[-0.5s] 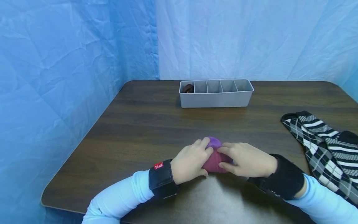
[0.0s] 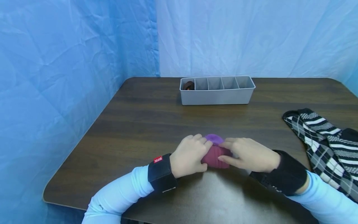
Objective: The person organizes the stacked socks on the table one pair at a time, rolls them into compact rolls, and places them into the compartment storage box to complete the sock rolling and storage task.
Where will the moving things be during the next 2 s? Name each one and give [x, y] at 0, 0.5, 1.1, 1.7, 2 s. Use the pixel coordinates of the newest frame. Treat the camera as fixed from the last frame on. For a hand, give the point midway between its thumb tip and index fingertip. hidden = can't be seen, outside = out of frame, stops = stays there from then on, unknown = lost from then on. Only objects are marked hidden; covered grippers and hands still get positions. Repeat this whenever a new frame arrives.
magenta sock with purple toe and yellow cuff: [215, 155] [214, 158] [214, 157] [222, 154] [223, 154]
left hand: [207, 155] [204, 154] [206, 147] [218, 160] [220, 153]

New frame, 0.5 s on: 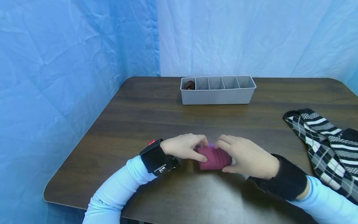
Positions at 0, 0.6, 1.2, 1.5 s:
magenta sock with purple toe and yellow cuff: [214, 157] [214, 157] [222, 154] [224, 154]
left hand: [205, 154] [207, 147] [218, 160] [220, 153]
right hand: [216, 160] [218, 157] [219, 152] [221, 150]

